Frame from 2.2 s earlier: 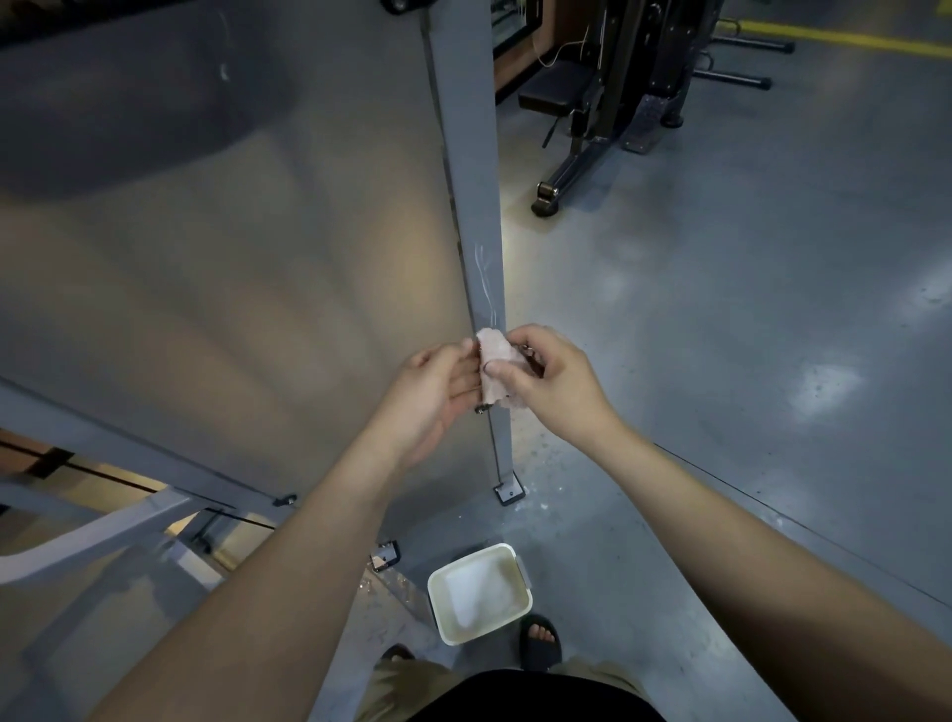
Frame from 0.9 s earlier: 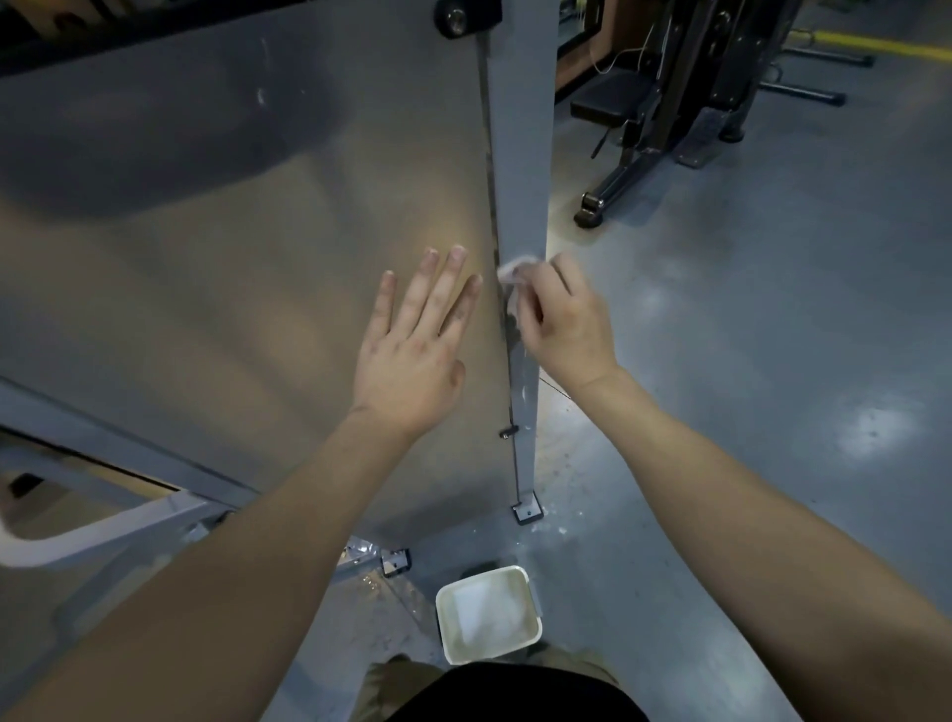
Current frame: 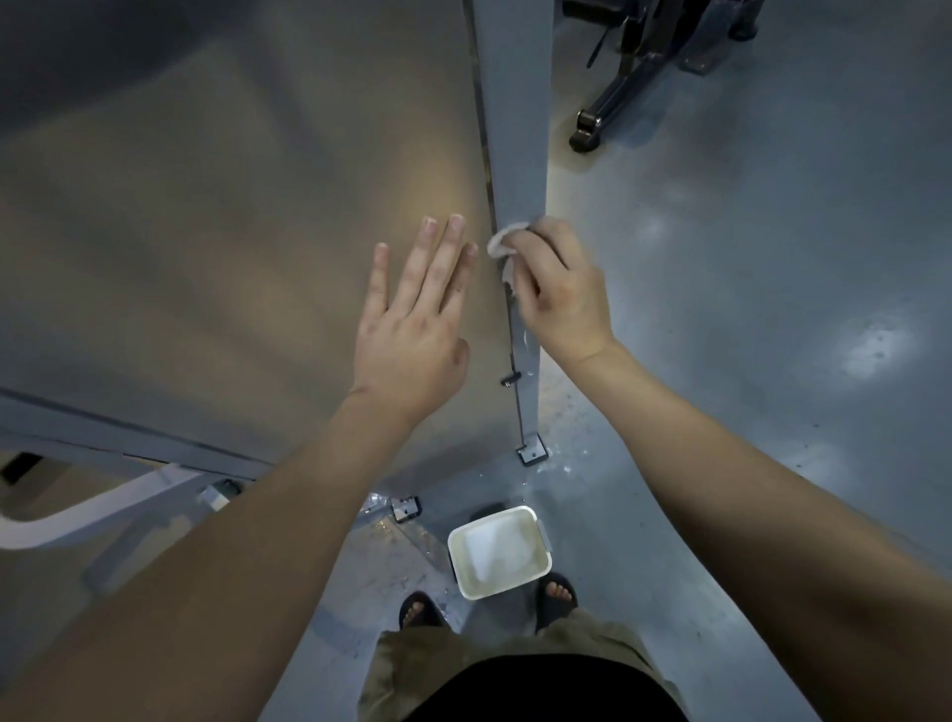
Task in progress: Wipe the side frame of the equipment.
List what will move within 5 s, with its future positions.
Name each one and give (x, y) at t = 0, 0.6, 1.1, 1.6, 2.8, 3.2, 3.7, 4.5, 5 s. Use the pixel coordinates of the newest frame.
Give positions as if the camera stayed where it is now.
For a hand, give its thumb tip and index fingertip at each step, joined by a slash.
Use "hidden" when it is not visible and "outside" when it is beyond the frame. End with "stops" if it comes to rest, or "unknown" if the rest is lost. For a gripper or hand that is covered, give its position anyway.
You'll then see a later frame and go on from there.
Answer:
crumpled white cleaning cloth: (506, 244) (523, 300) (518, 287) (527, 333) (505, 323) (516, 327) (520, 347) (530, 366) (550, 393)
left hand: (440, 334)/(460, 241) (437, 341)/(469, 262) (438, 350)/(471, 274) (433, 365)/(466, 295) (421, 366)/(461, 309) (440, 367)/(479, 312) (480, 359)/(530, 320) (476, 371)/(527, 335) (479, 374)/(525, 337)
right hand: (532, 248)/(511, 246) (540, 300)/(520, 298) (543, 293)/(526, 286) (540, 340)/(527, 332) (508, 339)/(505, 331) (518, 335)/(527, 322) (522, 360)/(532, 343) (540, 367)/(534, 369) (563, 393)/(556, 390)

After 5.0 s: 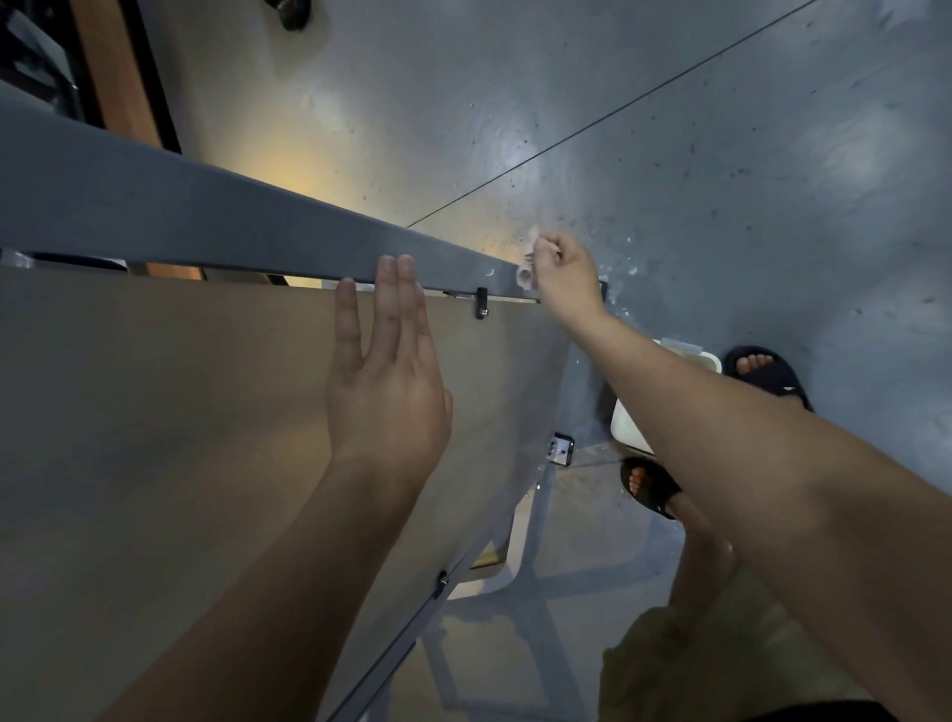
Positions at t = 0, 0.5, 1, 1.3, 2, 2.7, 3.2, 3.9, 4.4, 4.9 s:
crumpled white cleaning cloth: (528, 262) (489, 262) (489, 262) (490, 264) (477, 269) (395, 266) outside (157, 480) (299, 413) (172, 270)
left hand: (429, 364)/(410, 271) (433, 362)/(416, 269) (433, 361)/(413, 270) (435, 367)/(420, 277) (436, 367)/(420, 280) (301, 411)/(294, 347) outside outside outside/(26, 457) outside
right hand: (538, 244)/(529, 250) (494, 272)/(496, 278) (501, 275)/(500, 277) (498, 277)/(493, 276) (499, 289)/(494, 292) (408, 257)/(404, 265) outside (221, 261)/(134, 258) (263, 374)/(307, 358) (138, 213)/(149, 223)

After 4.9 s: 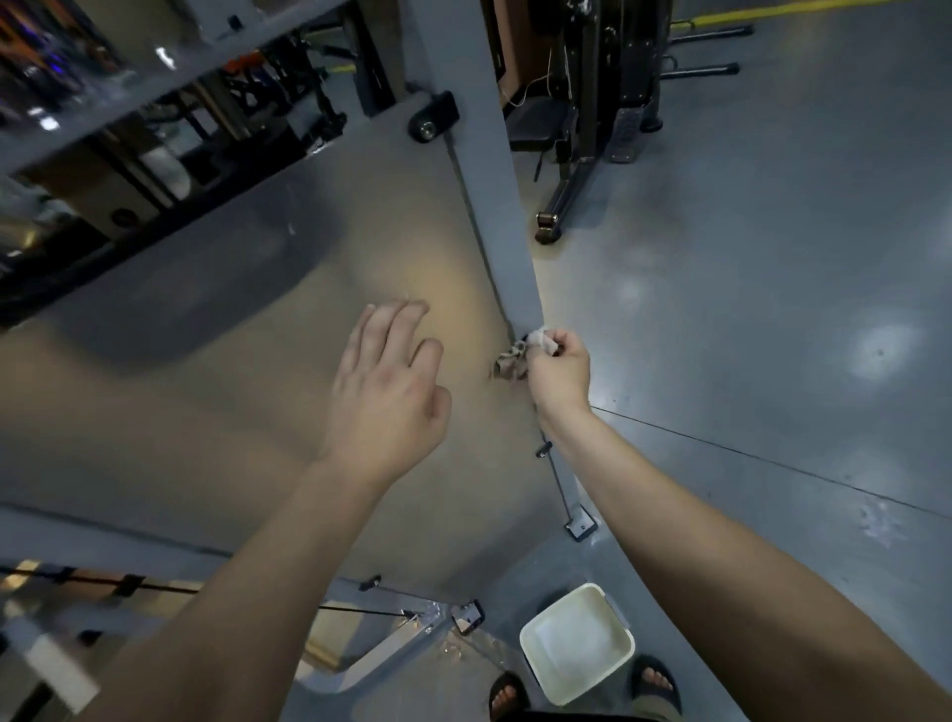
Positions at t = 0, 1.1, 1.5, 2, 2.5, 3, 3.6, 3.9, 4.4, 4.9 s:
crumpled white cleaning cloth: (525, 353) (376, 222) (275, 260) (282, 182) (321, 290) (268, 287) (215, 184) (306, 19) outside outside
left hand: (419, 386)/(420, 369) (302, 350)/(298, 302) (180, 353)/(103, 266) (178, 361)/(104, 267) (256, 352)/(236, 306) (226, 310)/(236, 293) (173, 209)/(183, 175) (112, 160)/(132, 100) (125, 230)/(60, 126) (124, 224)/(58, 125)
right hand: (534, 337)/(536, 342) (408, 242)/(381, 211) (303, 274)/(260, 224) (319, 200)/(278, 137) (341, 276)/(306, 264) (308, 281)/(258, 256) (216, 229)/(179, 156) (322, 39)/outside (287, 7)/outside outside/(272, 3)

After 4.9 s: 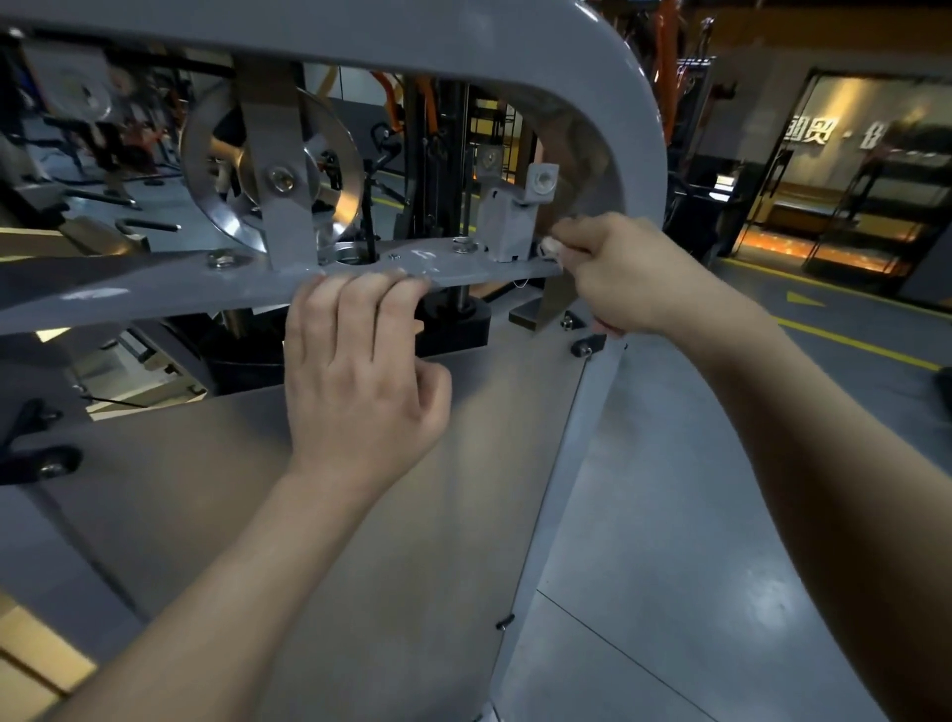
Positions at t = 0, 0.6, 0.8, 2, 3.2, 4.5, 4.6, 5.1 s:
crumpled white cleaning cloth: (552, 249) (550, 259) (550, 257) (551, 247) (552, 277) (420, 264) (419, 259) (407, 253)
left hand: (397, 352)/(397, 281) (402, 352)/(400, 280) (400, 352)/(398, 279) (401, 352)/(396, 280) (408, 357)/(397, 282) (327, 365)/(310, 280) stops
right hand: (559, 247)/(542, 259) (556, 247)/(539, 262) (558, 248)/(556, 257) (554, 241)/(546, 251) (560, 269)/(541, 274) (438, 263)/(407, 258) (439, 251)/(395, 239) (437, 253)/(419, 256)

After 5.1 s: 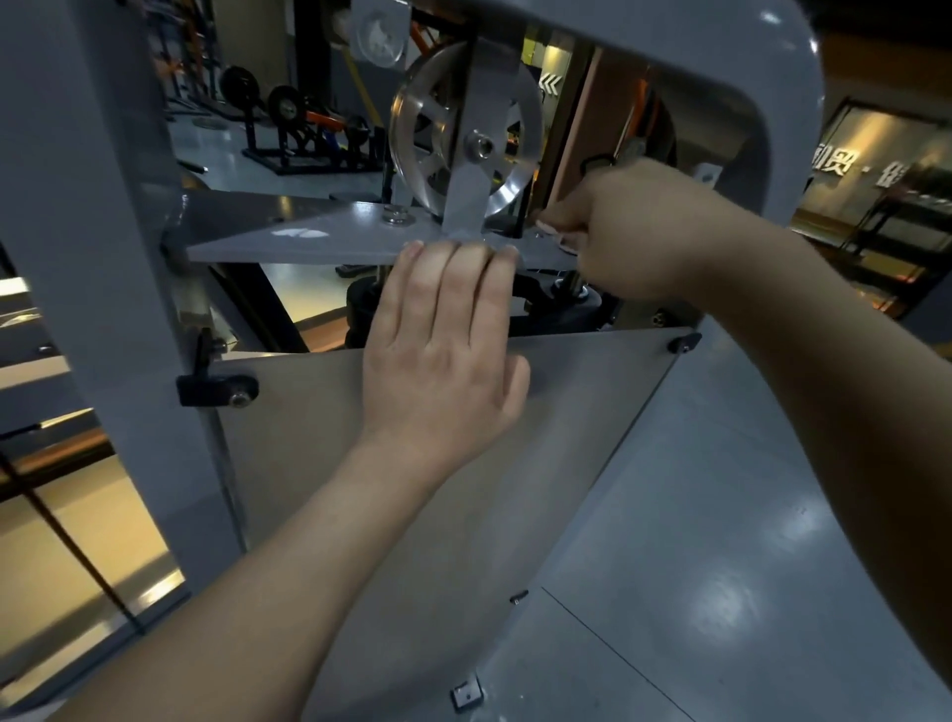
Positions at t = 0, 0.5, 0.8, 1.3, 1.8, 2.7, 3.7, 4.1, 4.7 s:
crumpled white cleaning cloth: (555, 232) (579, 261) (580, 258) (609, 217) (590, 240) (553, 230) (540, 230) (627, 342) (569, 235)
right hand: (591, 237)/(560, 237) (593, 251)/(560, 250) (580, 285)/(547, 216) (627, 180)/(617, 146) (583, 229)/(600, 242) (552, 226)/(541, 233) (555, 224)/(561, 229) (625, 300)/(597, 317) (563, 252)/(565, 240)

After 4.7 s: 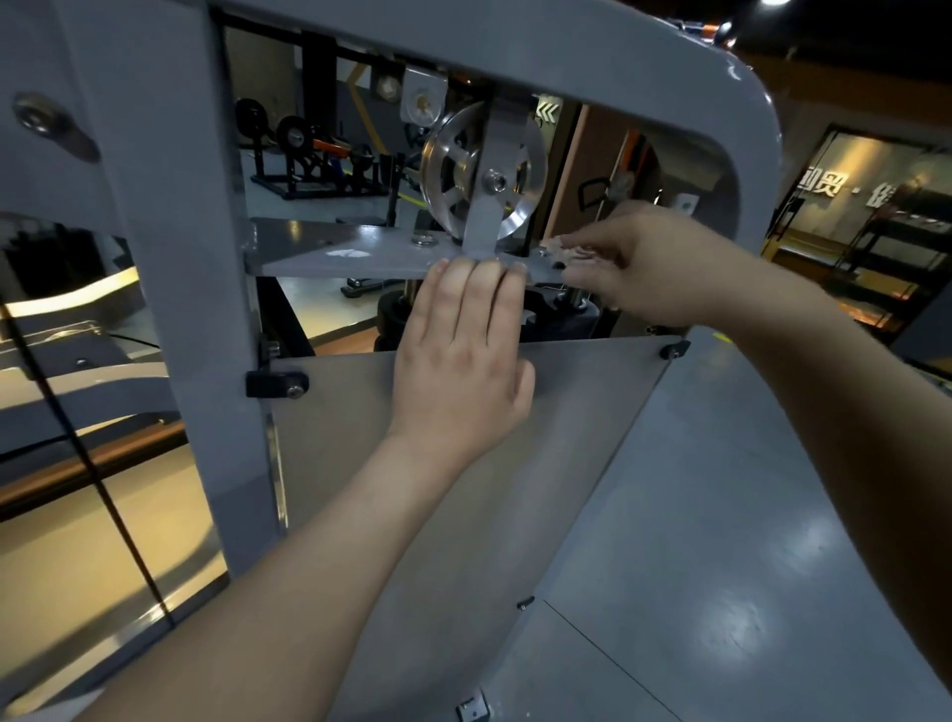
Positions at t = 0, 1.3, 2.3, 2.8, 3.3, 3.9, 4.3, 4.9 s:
crumpled white cleaning cloth: (568, 255) (561, 243) (553, 246) (568, 259) (570, 278) (447, 253) (351, 243) (340, 232)
left hand: (503, 346)/(498, 265) (504, 345)/(498, 264) (504, 343)/(499, 265) (503, 343)/(498, 265) (506, 369)/(501, 280) (293, 355)/(280, 300) (276, 323)/(271, 270) (276, 327)/(277, 297)
right hand: (564, 269)/(566, 259) (561, 226)/(575, 245) (556, 233)/(560, 246) (575, 250)/(560, 251) (568, 254)/(577, 268) (458, 248)/(449, 238) (355, 230)/(350, 222) (334, 228)/(365, 266)

